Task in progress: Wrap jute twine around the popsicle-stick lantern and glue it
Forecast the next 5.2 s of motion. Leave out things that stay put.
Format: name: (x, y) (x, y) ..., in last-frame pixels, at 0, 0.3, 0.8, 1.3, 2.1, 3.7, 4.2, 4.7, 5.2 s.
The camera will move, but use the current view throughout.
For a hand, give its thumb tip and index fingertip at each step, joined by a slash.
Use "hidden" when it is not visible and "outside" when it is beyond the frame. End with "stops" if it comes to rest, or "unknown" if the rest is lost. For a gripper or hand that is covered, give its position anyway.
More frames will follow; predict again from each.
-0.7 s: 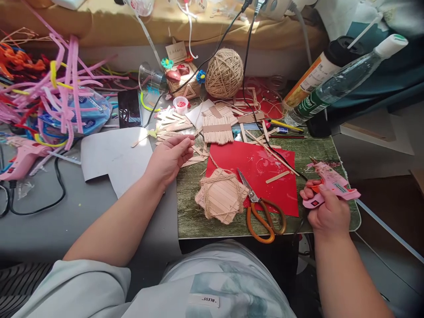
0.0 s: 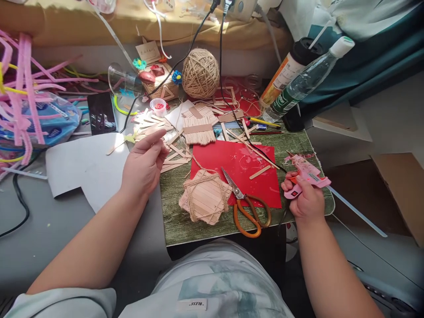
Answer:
popsicle-stick lantern: (205, 196) (205, 196) (205, 196) (206, 198) (214, 201) (179, 194) (164, 195) (160, 204) (217, 236)
pink hot glue gun: (307, 175) (307, 175) (306, 176) (309, 175) (322, 176) (313, 195) (303, 182) (293, 184) (293, 184)
left hand: (164, 142)/(161, 134) (167, 143)/(161, 134) (173, 148)/(170, 152) (202, 178)/(198, 158) (197, 180)/(207, 168) (135, 179)/(180, 155) (140, 177)/(170, 160) (114, 192)/(161, 167) (162, 237)/(201, 203)
right hand: (295, 177)/(294, 174) (295, 177)/(295, 175) (295, 177)/(296, 174) (295, 176)/(294, 174) (297, 175)/(294, 174) (278, 188)/(283, 193) (278, 182)/(278, 178) (290, 197)/(298, 185) (273, 276)/(254, 213)

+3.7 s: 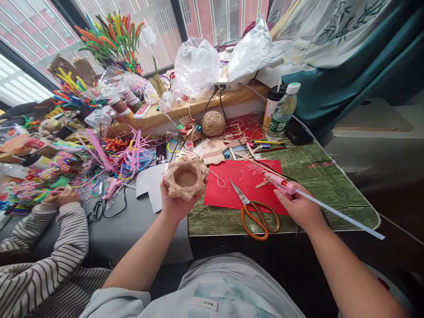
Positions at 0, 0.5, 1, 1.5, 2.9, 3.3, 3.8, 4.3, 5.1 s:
popsicle-stick lantern: (185, 179) (182, 185) (180, 190) (206, 206) (176, 201) (177, 199) (211, 200) (208, 197) (208, 197)
pink hot glue gun: (284, 185) (277, 178) (273, 180) stops
length of jute twine: (219, 180) (219, 180) (219, 180) (219, 180) (219, 180) (216, 172) (231, 159) (230, 174) (229, 195)
left hand: (169, 173)/(193, 167) (173, 177)/(189, 171) (162, 183)/(185, 175) (178, 202)/(204, 194) (162, 194)/(178, 188) (165, 192)/(176, 190) (203, 191)/(204, 190) (222, 177)/(227, 166) (195, 209)/(196, 209)
right hand: (275, 190)/(283, 195) (274, 185)/(277, 183) (289, 199)/(297, 188) (234, 226)/(236, 198) (217, 195)/(213, 189) (216, 168)/(213, 173) (229, 161)/(226, 161) (226, 177)/(223, 179) (225, 197)/(215, 183)

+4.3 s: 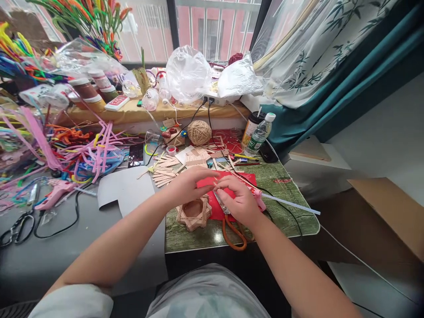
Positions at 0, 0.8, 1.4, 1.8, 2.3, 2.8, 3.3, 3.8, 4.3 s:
popsicle-stick lantern: (194, 212) (194, 212) (194, 212) (196, 209) (191, 197) (190, 202) stops
length of jute twine: (215, 185) (213, 202) (217, 205) (227, 189) (235, 192) (221, 193) (208, 197) (193, 167) (195, 170)
left hand: (215, 189)/(219, 179) (182, 222)/(183, 223) (180, 185)/(181, 185) (194, 201)/(200, 188) (182, 194)/(185, 183) (180, 197)/(182, 182) (188, 181)/(188, 186) (194, 210)/(199, 188) (193, 215)/(200, 186)
right hand: (220, 190)/(215, 191) (214, 209)/(205, 195) (225, 210)/(219, 209) (239, 202)/(235, 203) (240, 202)/(238, 203) (231, 203)/(225, 201) (218, 200)/(215, 201) (200, 190)/(201, 194) (197, 192)/(201, 197)

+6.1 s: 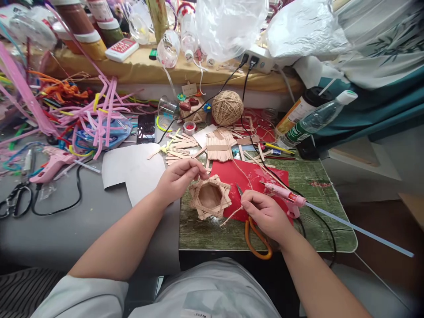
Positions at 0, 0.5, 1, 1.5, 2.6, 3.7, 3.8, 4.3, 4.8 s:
length of jute twine: (237, 208) (241, 202) (234, 202) (235, 168) (245, 215) (241, 171) (242, 170) (239, 168) (237, 164)
left hand: (198, 167)/(204, 172) (198, 169)/(198, 168) (206, 172)/(208, 171) (216, 190)/(214, 187) (219, 200)/(231, 191) (221, 218)/(231, 190) (221, 219)/(231, 190) (220, 214)/(231, 183) (219, 214)/(230, 182)
right hand: (242, 201)/(246, 211) (245, 198)/(247, 207) (236, 198)/(235, 201) (221, 192)/(214, 190) (247, 209)/(246, 213) (230, 198)/(230, 202) (230, 197)/(230, 201) (228, 190)/(230, 190) (231, 181)/(230, 181)

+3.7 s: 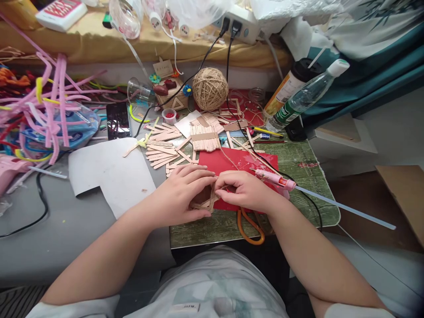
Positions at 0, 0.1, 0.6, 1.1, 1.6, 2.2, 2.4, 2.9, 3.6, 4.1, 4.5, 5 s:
length of jute twine: (229, 162) (229, 161) (226, 159) (224, 155) (226, 158) (228, 169) (226, 170) (225, 170) (230, 171) stops
left hand: (211, 215)/(219, 183) (210, 216)/(219, 183) (209, 210)/(218, 177) (209, 210)/(217, 175) (208, 210)/(222, 183) stops
right hand: (218, 192)/(219, 196) (218, 191)/(218, 196) (216, 183)/(218, 184) (219, 173)/(217, 174) (218, 170)/(218, 173) (224, 191)/(216, 191) (219, 198)/(213, 199) (222, 195)/(213, 193) (221, 210)/(210, 206) (223, 218)/(211, 211) (223, 218)/(210, 211) (230, 221)/(219, 215)

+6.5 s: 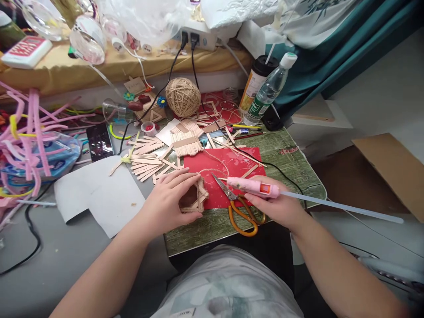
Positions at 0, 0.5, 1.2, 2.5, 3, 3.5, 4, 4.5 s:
pink hot glue gun: (256, 188) (231, 188) (230, 188) (231, 193) (232, 195) (235, 208) stops
right hand: (245, 194)/(241, 188) (227, 196)/(233, 196) (226, 195)/(232, 197) (226, 200)/(235, 202) (225, 200)/(236, 204) (230, 213)/(235, 214) (228, 210)/(237, 213) (230, 213)/(239, 215)

